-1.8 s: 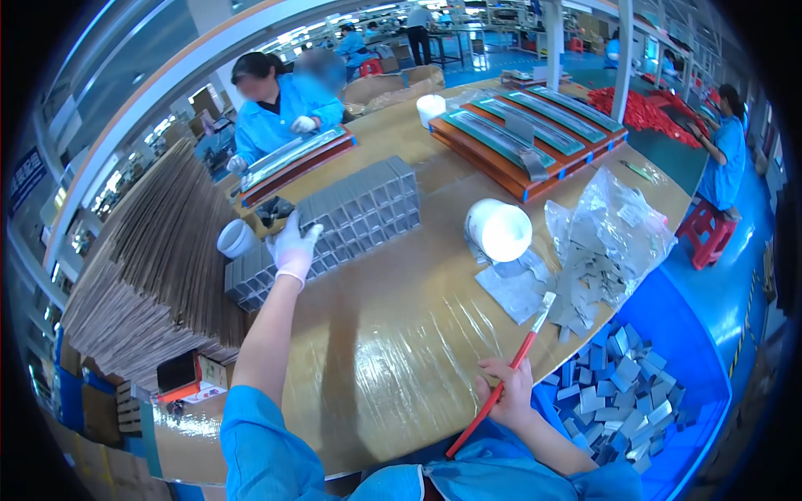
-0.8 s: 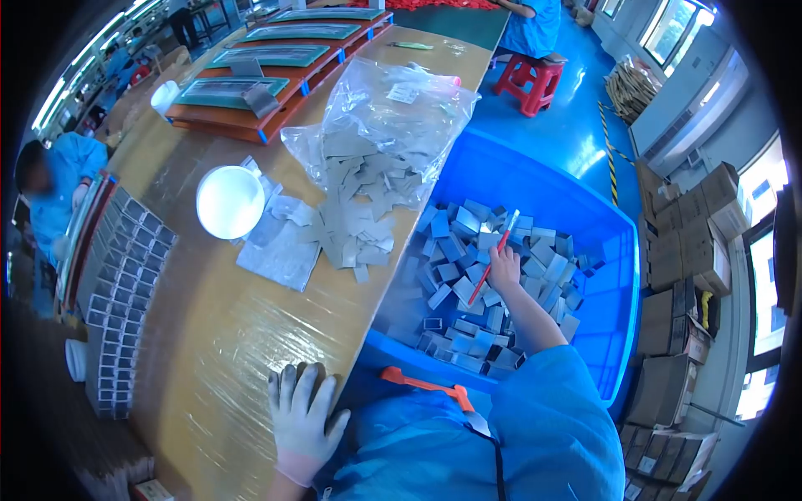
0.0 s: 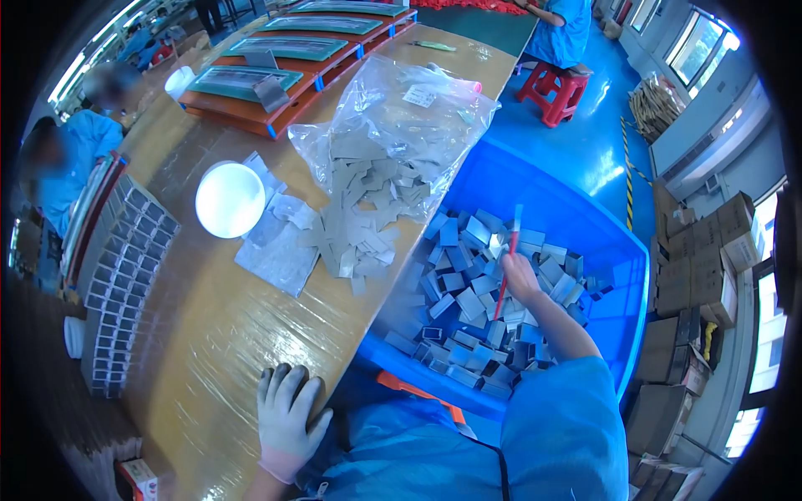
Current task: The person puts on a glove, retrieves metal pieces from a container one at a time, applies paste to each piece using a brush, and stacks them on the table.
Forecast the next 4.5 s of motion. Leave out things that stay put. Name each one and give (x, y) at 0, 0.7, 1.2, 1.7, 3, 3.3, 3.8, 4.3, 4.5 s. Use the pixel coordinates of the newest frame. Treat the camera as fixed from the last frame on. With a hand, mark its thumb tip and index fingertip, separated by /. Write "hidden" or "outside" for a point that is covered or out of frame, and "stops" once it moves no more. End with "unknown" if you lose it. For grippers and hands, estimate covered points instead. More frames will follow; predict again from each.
red-handled brush: (509, 263) (302, 414) (277, 234) (279, 231) (235, 245) (216, 356) (206, 434) (230, 457) (228, 464)
grey rectangular metal sleeve: (508, 259) (283, 430) (224, 389) (223, 393) (214, 388) (204, 382) (194, 384) stops
left hand: (330, 414)/(316, 382) (247, 425)/(260, 373) (208, 398)/(218, 378) (208, 404)/(213, 375) (202, 397)/(206, 378) (196, 392)/(200, 373) (188, 396)/(193, 377) stops
right hand: (504, 272)/(503, 268) (271, 406)/(268, 388) (231, 238)/(238, 235) (233, 239)/(243, 233) (216, 220)/(225, 246) (199, 321)/(208, 350) (180, 425)/(190, 419) (190, 442)/(192, 434) (194, 452)/(198, 444)

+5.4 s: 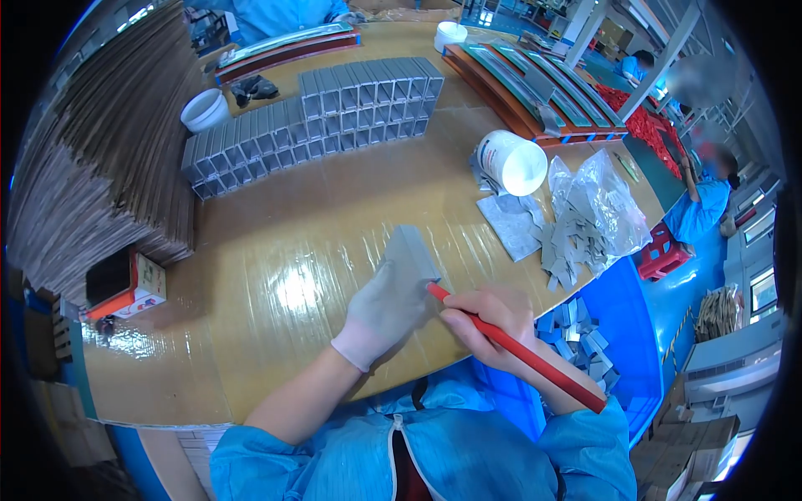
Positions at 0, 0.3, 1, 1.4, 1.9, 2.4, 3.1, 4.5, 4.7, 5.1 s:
red-handled brush: (511, 344) (518, 355) (489, 300) (497, 287) (582, 255) (591, 219) (593, 217) (531, 325) (516, 339) (523, 360)
grey rectangular metal sleeve: (412, 258) (413, 259) (437, 273) (435, 281) (420, 276) (419, 273) (420, 274) (405, 260) stops
left hand: (388, 264)/(416, 252) (399, 274)/(406, 254) (403, 260)/(426, 249) (400, 264)/(443, 280) (399, 274)/(426, 264) (395, 267)/(419, 261) (395, 267)/(420, 261) (373, 257)/(414, 257) (386, 259)/(419, 253) (381, 260)/(413, 255)
right hand: (447, 311)/(451, 304) (462, 334)/(464, 326) (472, 295)/(462, 262) (479, 295)/(471, 272) (557, 231)/(549, 211) (566, 201)/(561, 202) (566, 202)/(561, 201) (463, 296)/(467, 290) (443, 303)/(450, 295) (452, 327)/(459, 319)

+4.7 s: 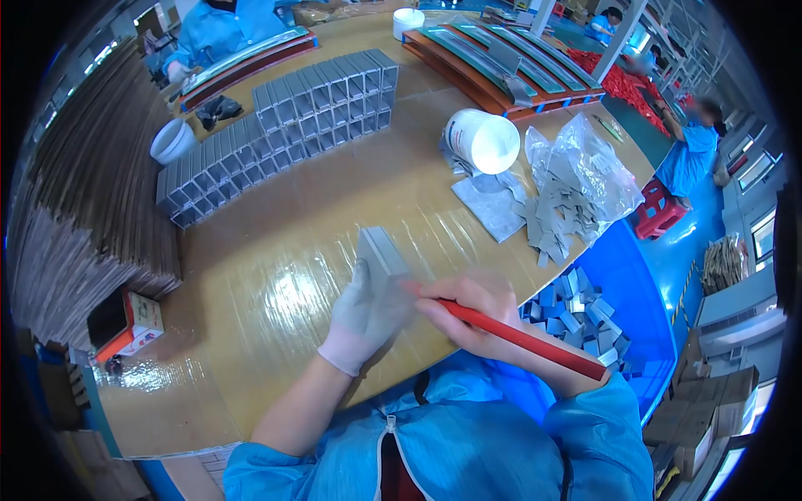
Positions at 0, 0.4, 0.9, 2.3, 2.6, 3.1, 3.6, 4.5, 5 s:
red-handled brush: (504, 331) (513, 353) (533, 349) (603, 306) (587, 286) (539, 241) (540, 260) (547, 298) (546, 304)
thin grey strip: hidden hidden hidden hidden hidden hidden (538, 231) (517, 266) (512, 272)
right hand: (421, 302)/(426, 293) (433, 327)/(439, 318) (457, 332)/(458, 322) (584, 285)/(580, 273) (578, 265)/(583, 253) (530, 236)/(535, 227) (527, 257)/(533, 250) (528, 291)/(539, 289) (524, 290)/(538, 289)

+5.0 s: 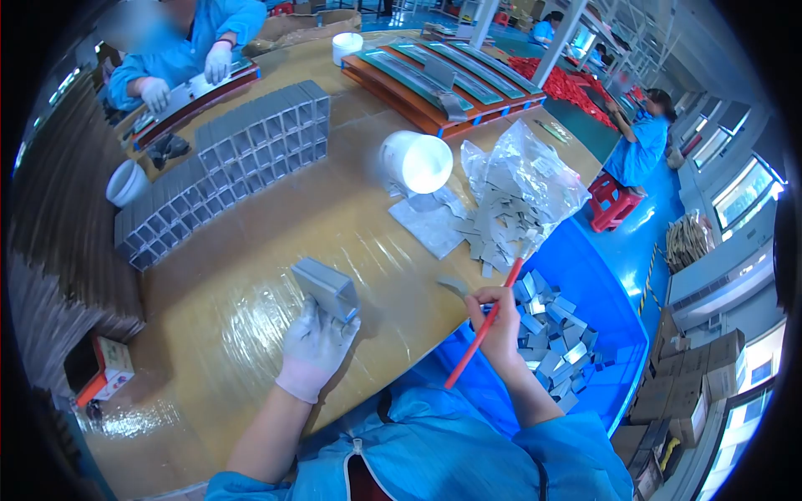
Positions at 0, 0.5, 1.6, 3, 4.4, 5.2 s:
red-handled brush: (491, 313) (456, 318) (400, 310) (373, 326) (403, 318) (444, 317)
grey rectangular metal sleeve: (326, 289) (327, 289) (331, 290) (332, 291) (351, 357) (316, 303)
thin grey strip: (452, 287) (379, 292) (354, 310) hidden hidden hidden
left hand: (307, 303)/(326, 286) (308, 301)/(332, 283) (310, 303)/(336, 283) (309, 300)/(334, 281) (334, 328)/(374, 318) (285, 319)/(295, 256)
right hand: (468, 303)/(480, 300) (412, 309)/(440, 300) (367, 328)/(369, 316) (345, 346)/(350, 315) (357, 369)/(364, 328) (413, 323)/(428, 309)

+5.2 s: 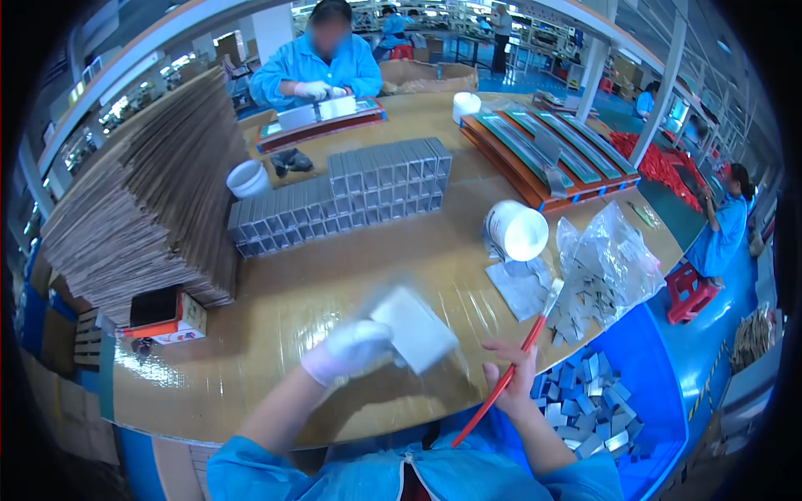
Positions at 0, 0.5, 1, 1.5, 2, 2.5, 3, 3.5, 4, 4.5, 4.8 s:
red-handled brush: (511, 367) (506, 370) (504, 371) (503, 373) (589, 421) (555, 499) (551, 497) (573, 468) (521, 422) (574, 412) (615, 412)
grey rectangular metal sleeve: (412, 328) (281, 193) (319, 180) (332, 174) hidden hidden hidden hidden hidden hidden hidden
grey rectangular metal sleeve: hidden hidden hidden hidden hidden hidden hidden hidden hidden (574, 404) (584, 379)
large blue plastic bin: (599, 401) (599, 401) (599, 401) (599, 401) (599, 401) (602, 416) (599, 419) (598, 415) stops
left hand: (385, 332)/(404, 287) (302, 202)/(276, 175) (328, 204)/(309, 172) (333, 195)/(315, 161) (399, 295)/(408, 266) (534, 427)/(551, 418) (523, 425)/(524, 426) (534, 424)/(539, 422) (517, 436)/(533, 426) (512, 429)/(528, 411) (541, 384)/(541, 375)
right hand: (484, 366)/(500, 357) (480, 366)/(486, 364) (482, 365)/(486, 364) (479, 368)/(487, 357) (584, 402)/(587, 400) (541, 492)/(556, 487) outside/(548, 495) (558, 468)/(569, 467) (519, 418)/(523, 412) (568, 410)/(575, 406) (600, 390)/(612, 392)

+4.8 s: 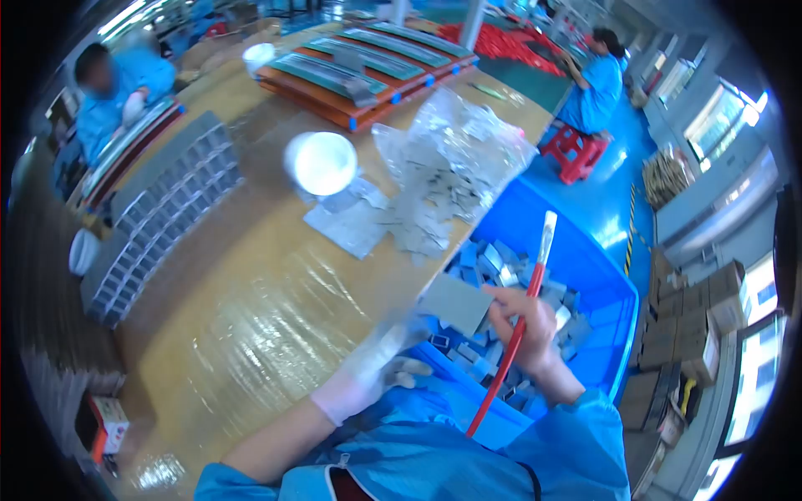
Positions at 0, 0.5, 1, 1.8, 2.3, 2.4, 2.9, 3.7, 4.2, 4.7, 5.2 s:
red-handled brush: (518, 329) (419, 202) (399, 181) (401, 189) (386, 189) (360, 219) (311, 307) (312, 362) (323, 385) (313, 373) (330, 394)
grey rectangular metal sleeve: (455, 304) (263, 330) (272, 334) (270, 334) (248, 326) (250, 322) (236, 319) stops
left hand: (397, 334)/(402, 316) (248, 338)/(261, 313) (255, 340)/(270, 317) (251, 341)/(272, 321) (232, 334)/(249, 316) (231, 330)/(247, 314) (223, 329)/(238, 311) (219, 331)/(244, 309) stops
right hand: (485, 309)/(500, 309) (368, 188)/(362, 184) (350, 179)/(351, 179) (353, 188)/(353, 188) (369, 172)/(357, 190) (356, 194)/(341, 217) (281, 301)/(283, 312) (246, 359)/(248, 352) (261, 383)/(263, 375) (248, 365)/(249, 357) (270, 382)/(270, 377)

